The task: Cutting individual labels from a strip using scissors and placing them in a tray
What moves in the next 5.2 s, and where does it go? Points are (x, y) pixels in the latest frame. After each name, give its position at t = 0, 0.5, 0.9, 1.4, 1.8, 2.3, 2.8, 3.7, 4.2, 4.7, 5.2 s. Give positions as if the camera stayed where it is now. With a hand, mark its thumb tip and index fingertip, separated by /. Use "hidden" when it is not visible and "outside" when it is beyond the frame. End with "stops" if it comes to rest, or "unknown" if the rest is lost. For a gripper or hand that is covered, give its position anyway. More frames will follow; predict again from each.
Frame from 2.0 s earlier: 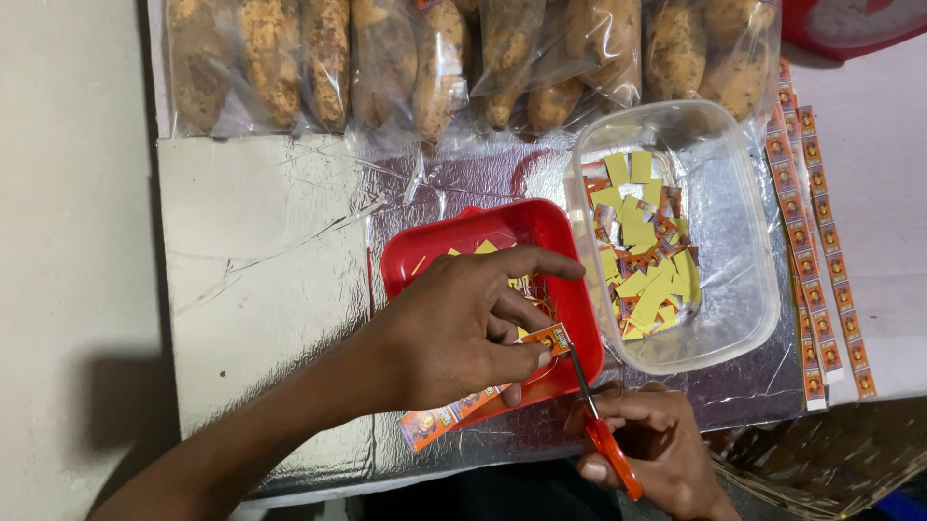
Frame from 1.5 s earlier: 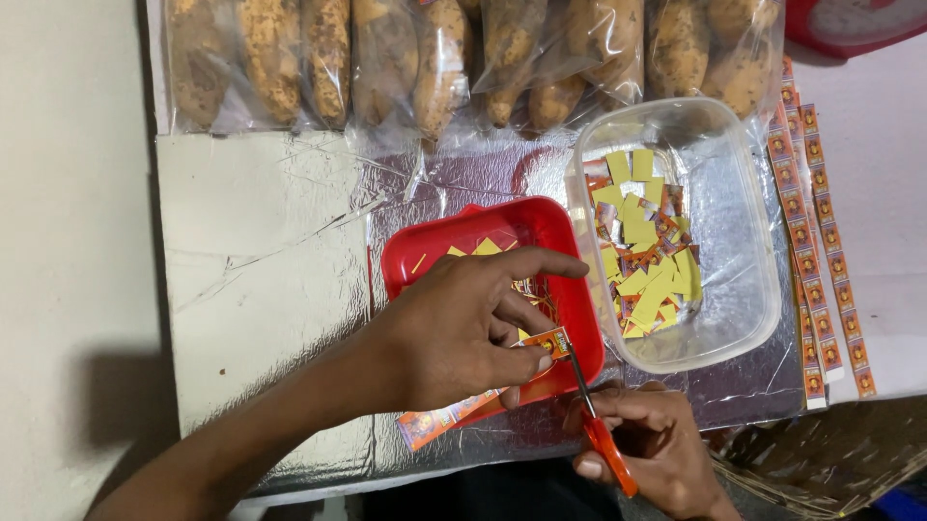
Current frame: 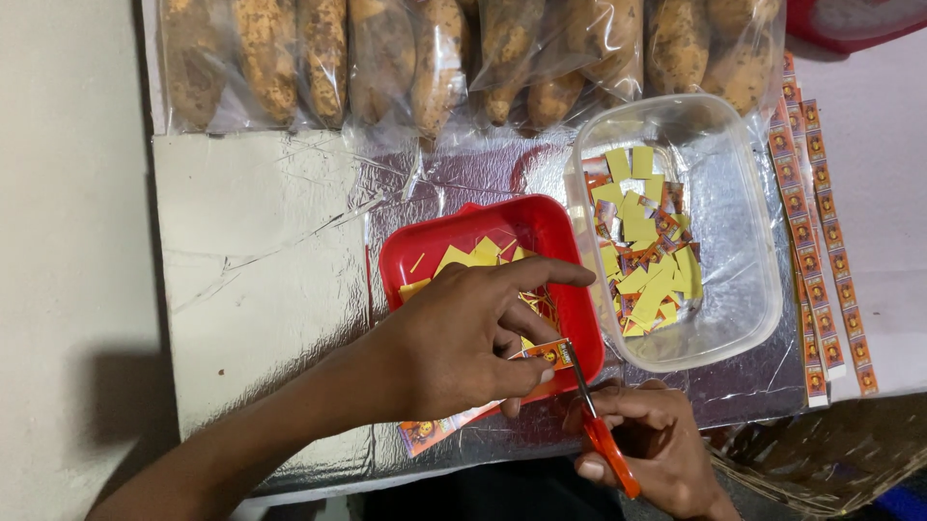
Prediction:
orange-handled scissors: (595, 424) (594, 422) (596, 425) (595, 422) (600, 416) (610, 420) (712, 433) (699, 398) stops
short orange printed label strip: (485, 397) (485, 396) (490, 399) (489, 399) (481, 371) (489, 352) (649, 371) (652, 327) stops
left hand: (527, 374)/(590, 287) (535, 371)/(591, 286) (542, 382)/(594, 290) (534, 378)/(594, 293) (542, 339)/(564, 300) (546, 318)/(569, 296) (710, 360)/(770, 348) (679, 310)/(759, 296) (690, 323)/(762, 301) (698, 335)/(765, 307) (693, 331)/(759, 305)
right hand: (572, 460)/(572, 434) (567, 455)/(564, 436) (572, 460)/(570, 435) (570, 455)/(566, 428) (578, 454)/(572, 433) (598, 462)/(579, 436) (704, 480)/(669, 438) (681, 435)/(661, 402) (683, 437)/(661, 402) (678, 436)/(662, 404) (674, 434)/(658, 402)

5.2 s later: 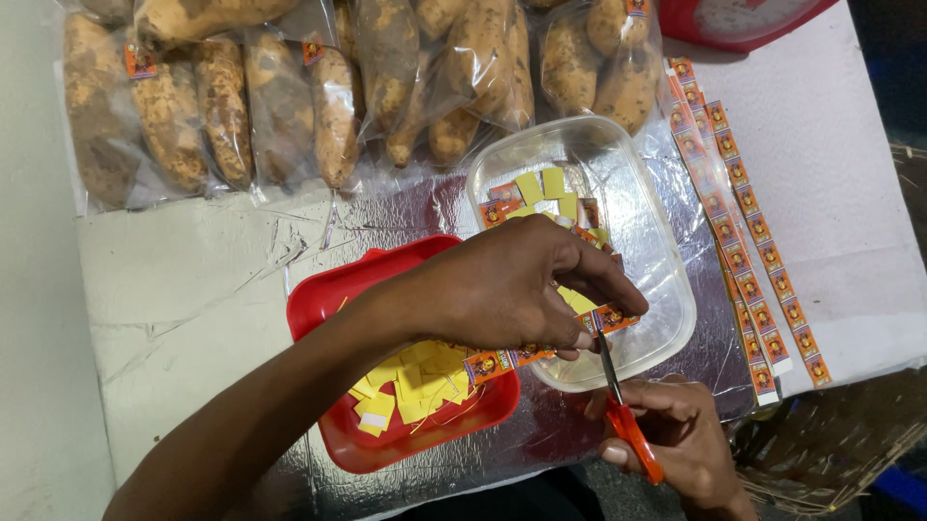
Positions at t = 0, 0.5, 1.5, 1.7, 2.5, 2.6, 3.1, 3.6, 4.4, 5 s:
orange-handled scissors: (620, 410) (621, 410) (622, 409) (623, 408) (623, 411) (622, 411) (620, 409) (622, 411) (639, 414) (636, 407)
short orange printed label strip: (543, 350) (544, 352) (545, 355) (546, 357) (548, 361) (548, 362) (548, 361) (551, 365) (534, 354) (535, 329)
left hand: (583, 345)/(639, 312) (585, 352)/(642, 316) (589, 352)/(644, 317) (590, 354)/(644, 323) (589, 357)/(648, 326) (589, 358)/(648, 324) (589, 357)/(648, 326) (591, 361)/(653, 329) (568, 335)/(641, 289) (597, 298)/(602, 272)
right hand: (601, 449)/(589, 417) (602, 449)/(590, 417) (599, 449)/(592, 423) (603, 446)/(593, 417) (599, 447)/(593, 423) (599, 447)/(591, 422) (596, 443)/(589, 420) (602, 444)/(593, 421) (619, 454)/(614, 429) (616, 447)/(601, 419)

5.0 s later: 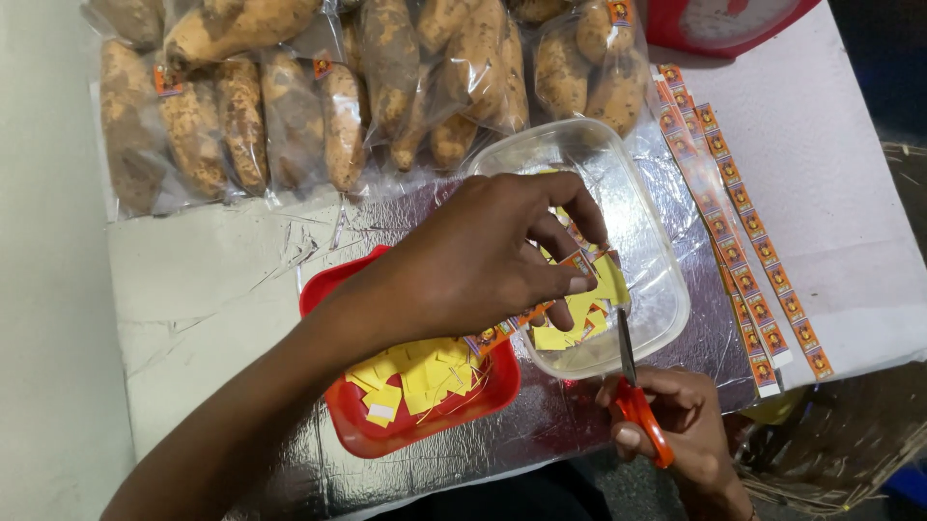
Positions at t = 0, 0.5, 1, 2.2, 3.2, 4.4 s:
orange-handled scissors: (634, 395) (620, 408) (523, 437) (522, 435) stops
short orange printed label strip: (530, 311) (432, 346) (423, 351) (440, 354) (438, 355) (442, 372)
left hand: (587, 281)/(590, 257) (479, 347)/(477, 316) (454, 362)/(459, 329) (452, 375)/(471, 314) (451, 376)/(470, 315) (457, 381)/(480, 321)
right hand: (615, 433)/(602, 408) (597, 448)/(590, 417) (506, 478)/(511, 462) (501, 473)/(506, 453) (499, 472)/(506, 455) (494, 476)/(489, 444)

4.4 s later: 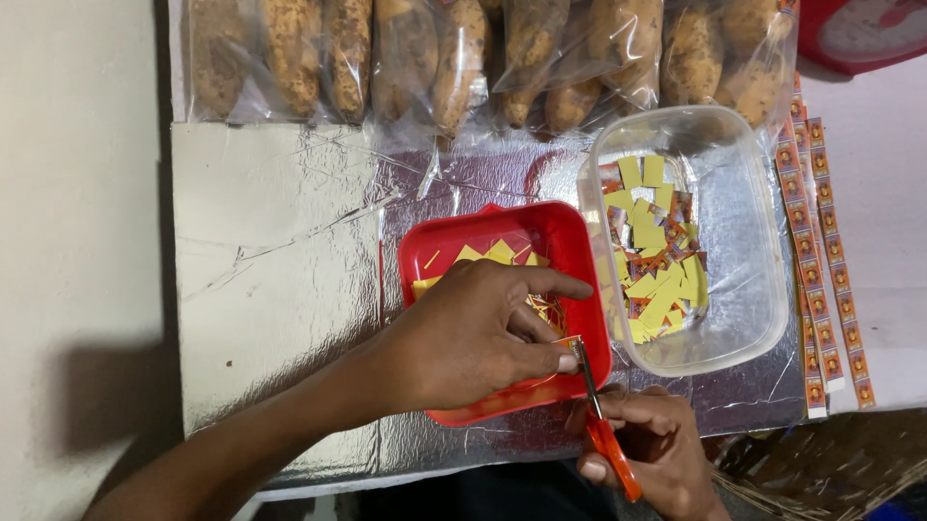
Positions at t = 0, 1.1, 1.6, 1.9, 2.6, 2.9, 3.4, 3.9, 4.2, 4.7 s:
orange-handled scissors: (600, 426) (598, 425) (603, 419) (608, 419) (692, 426) (706, 423) (742, 423) (725, 416) (723, 414) (717, 413)
short orange printed label strip: (550, 352) (553, 356) (544, 338) (540, 317) (561, 327) (621, 330) (741, 332) (716, 334) (709, 335) (707, 336)
left hand: (578, 365)/(592, 304) (588, 368)/(594, 307) (566, 353)/(584, 302) (578, 335)/(567, 300) (600, 311)/(625, 282) (647, 330)/(676, 307) (789, 349)/(810, 325) (726, 338)/(786, 325) (720, 341)/(778, 326) (713, 335)/(780, 326)
right hand: (577, 462)/(566, 428) (575, 459)/(566, 426) (580, 457)/(573, 429) (592, 457)/(579, 435) (671, 465)/(653, 436) (686, 460)/(668, 434) (729, 461)/(699, 429) (713, 452)/(686, 417) (706, 452)/(685, 420) (695, 447)/(680, 417)

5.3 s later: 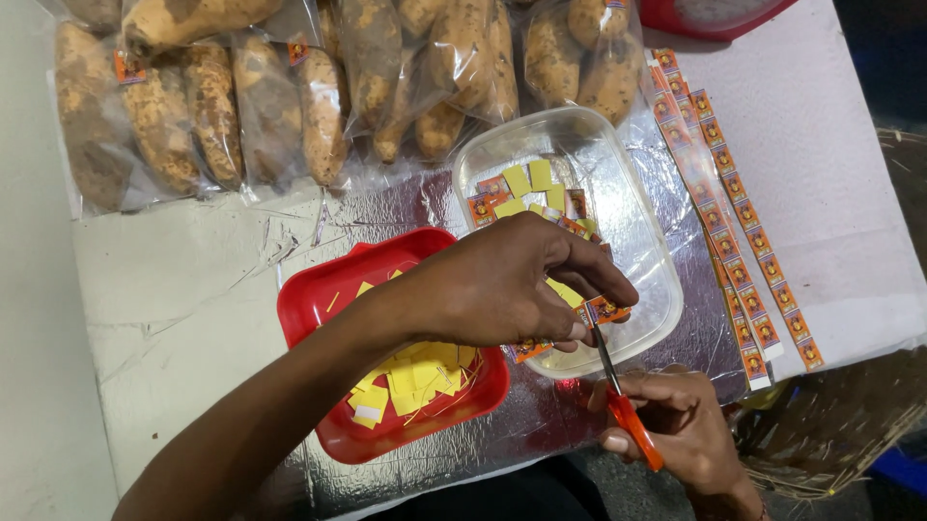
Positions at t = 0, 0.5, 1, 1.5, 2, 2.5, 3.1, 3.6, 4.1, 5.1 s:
orange-handled scissors: (620, 401) (621, 402) (619, 402) (621, 403) (619, 403) (619, 403) (619, 404) (618, 402) (630, 403) (641, 390)
short orange printed label strip: (566, 331) (570, 335) (569, 337) (570, 340) (568, 341) (570, 343) (570, 343) (574, 347) (549, 348) (525, 285)
left hand: (581, 339)/(629, 308) (576, 341)/(634, 313) (577, 344)/(630, 314) (579, 346)/(634, 317) (580, 350)/(634, 318) (579, 350)/(635, 320) (578, 351)/(634, 324) (583, 353)/(639, 326) (584, 345)/(635, 303) (575, 281)/(575, 241)
right hand: (599, 438)/(590, 412) (601, 437)/(591, 413) (596, 437)/(589, 412) (601, 439)/(591, 412) (601, 438)/(590, 416) (599, 438)/(591, 414) (598, 440)/(588, 409) (597, 437)/(587, 407) (615, 444)/(604, 422) (621, 428)/(610, 399)

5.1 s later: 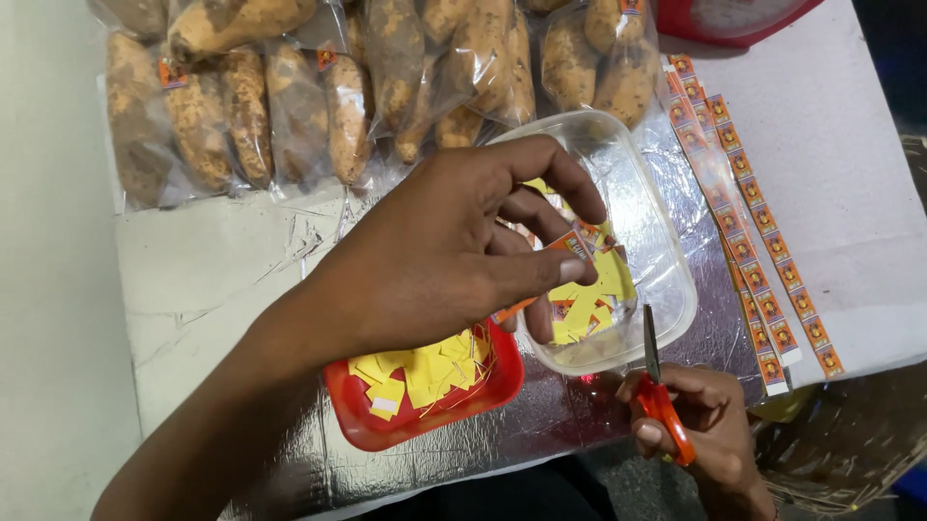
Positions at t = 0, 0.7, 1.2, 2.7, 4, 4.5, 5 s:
orange-handled scissors: (656, 391) (554, 438) (527, 431) (527, 427) (519, 432) stops
short orange printed label strip: (543, 275) (435, 352) (432, 366) (436, 358) (439, 365) (438, 365) (440, 373)
left hand: (592, 271)/(592, 234) (468, 359)/(469, 331) (455, 359)/(457, 310) (454, 359)/(452, 372) (454, 371)/(457, 380) stops
right hand: (636, 428)/(625, 399) (528, 477)/(542, 456) (506, 469)/(503, 435) (505, 465)/(505, 439) (497, 470)/(501, 453) (498, 465)/(497, 438) (496, 473)/(502, 449)

